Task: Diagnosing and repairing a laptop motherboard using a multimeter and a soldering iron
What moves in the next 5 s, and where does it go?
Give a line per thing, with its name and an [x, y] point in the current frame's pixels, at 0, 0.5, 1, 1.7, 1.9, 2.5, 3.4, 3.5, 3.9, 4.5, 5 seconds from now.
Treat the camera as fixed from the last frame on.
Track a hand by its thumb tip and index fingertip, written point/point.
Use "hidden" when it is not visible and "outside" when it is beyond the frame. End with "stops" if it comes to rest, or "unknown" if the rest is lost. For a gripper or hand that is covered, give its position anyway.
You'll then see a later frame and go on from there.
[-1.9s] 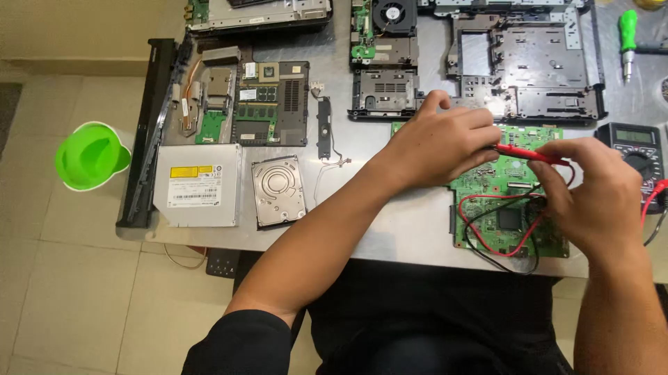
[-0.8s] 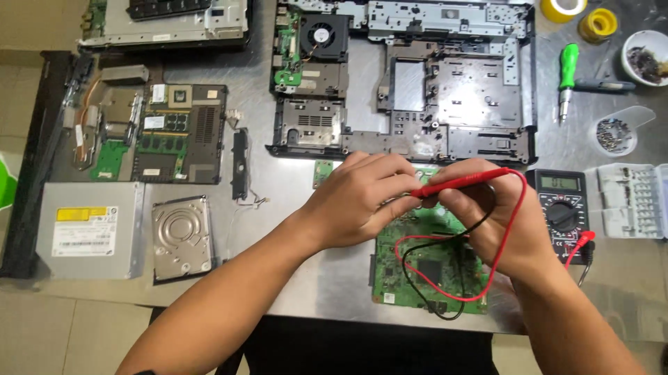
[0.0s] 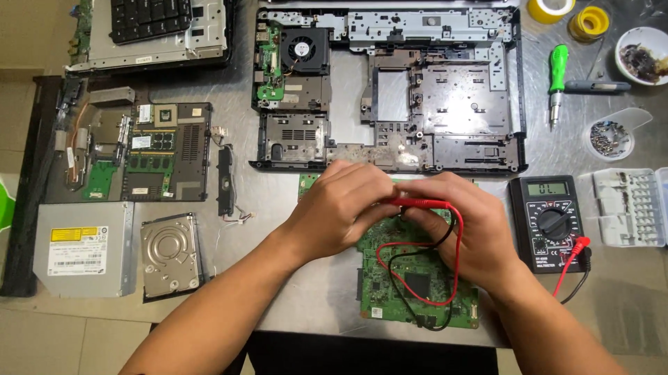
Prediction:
red multimeter probe: [414, 203] [405, 220] [371, 246] [362, 226] [361, 237] [397, 278] [461, 305] [447, 277] [428, 273] [403, 279] [387, 328]
black multimeter probe: [409, 209] [454, 203] [638, 265] [567, 244] [598, 260] [666, 276] [441, 245] [435, 256] [444, 270] [411, 286] [393, 346]
left hand: [398, 205]/[391, 198] [385, 207]/[398, 205] [377, 226]/[383, 230] [382, 214]/[377, 206] [385, 219]/[376, 211] [404, 242]/[401, 247] [443, 289]/[430, 272] [430, 268]/[436, 258] [420, 283]/[406, 270] [396, 293]/[382, 282] [383, 350]/[366, 335]
right hand: [408, 212]/[403, 190] [460, 196]/[460, 191] [615, 219]/[609, 210] [510, 225]/[542, 201] [571, 234]/[561, 211] outside [470, 232]/[443, 228] [451, 250]/[428, 243] [500, 260]/[548, 228] outside/[401, 356] [405, 360]/[411, 313]

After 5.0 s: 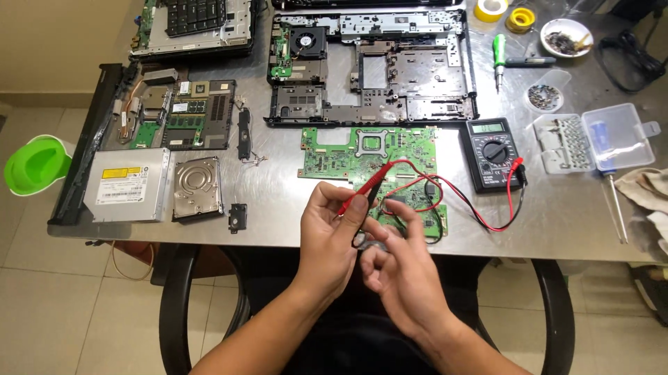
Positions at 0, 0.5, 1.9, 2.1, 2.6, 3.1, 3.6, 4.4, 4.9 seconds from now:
red multimeter probe: [364, 187] [345, 189] [381, 200] [375, 191] [376, 162] [368, 149] [354, 128] [348, 130] [350, 137]
black multimeter probe: [369, 201] [351, 201] [654, 238] [603, 204] [524, 151] [502, 148] [531, 152] [505, 160] [591, 160]
black digital multimeter: [493, 153] [493, 153] [493, 153] [493, 153] [485, 154] [477, 152] [471, 148] stops
left hand: [361, 198]/[351, 200] [347, 200]/[338, 200] [354, 178]/[376, 183] [363, 176]/[372, 176] [383, 154]/[384, 155] [374, 152]/[371, 149] [367, 138]/[361, 128] [367, 138]/[358, 129] [368, 145]/[360, 132]
right hand: [382, 231]/[388, 207] [429, 248]/[448, 251] outside [655, 174]/outside [493, 162]/[500, 136] [459, 173]/[487, 139] [546, 125]/[517, 132] [522, 137]/[499, 139] [630, 141]/[603, 131]

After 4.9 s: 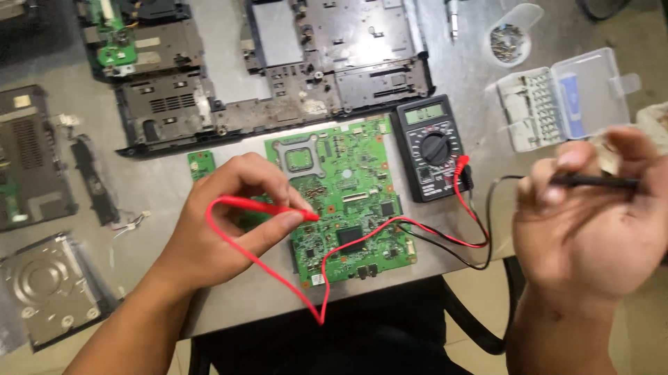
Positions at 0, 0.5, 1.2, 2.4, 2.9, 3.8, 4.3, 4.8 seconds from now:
red multimeter probe: [267, 207] [266, 207] [249, 272] [288, 239] [288, 234] [292, 234] stops
black multimeter probe: [597, 181] [531, 198] [374, 219] [363, 218] [364, 215] stops
left hand: [299, 211]/[281, 197] [290, 215]/[274, 198] [276, 254]/[253, 264] [302, 227]/[294, 219] [303, 225]/[292, 219] [305, 226]/[294, 215] stops
right hand: [652, 158]/[619, 143] [494, 204]/[504, 205] [357, 216]/[363, 214] [354, 224]/[347, 218] stops

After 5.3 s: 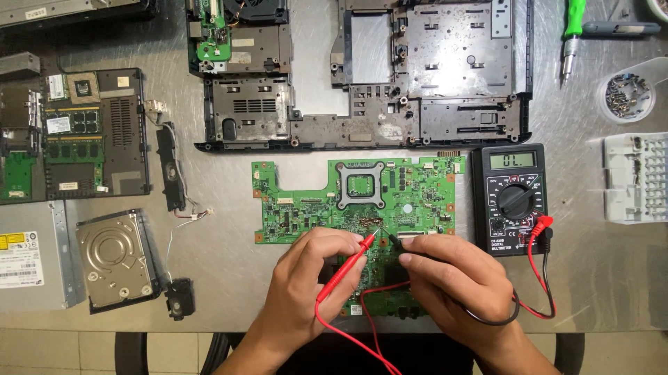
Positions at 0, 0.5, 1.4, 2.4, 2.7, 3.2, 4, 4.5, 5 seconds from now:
black multimeter probe: [424, 262] [425, 263] [425, 264] [425, 263] [425, 263] [425, 264] [425, 264] [424, 265] [571, 211]
right hand: [409, 271]/[403, 260] [409, 271]/[403, 260] [410, 266]/[407, 257] [410, 265]/[408, 256] [409, 266]/[406, 257] [411, 272]/[404, 262] [410, 267]/[407, 257] [409, 269]/[406, 258] [504, 233]/[531, 218]

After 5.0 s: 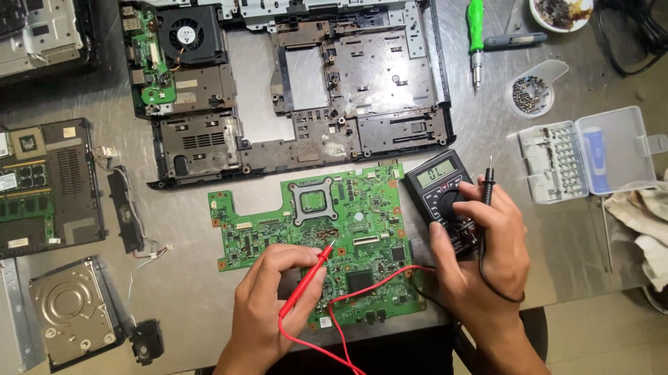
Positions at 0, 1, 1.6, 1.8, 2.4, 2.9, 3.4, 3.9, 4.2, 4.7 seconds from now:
black multimeter probe: [487, 198] [378, 252] [376, 261] stops
right hand: [440, 226]/[457, 209] [382, 279]/[365, 250] [364, 260]/[367, 260] [363, 260]/[365, 258] [362, 261]/[364, 258] [363, 264]/[365, 259] [362, 266]/[362, 261] stops

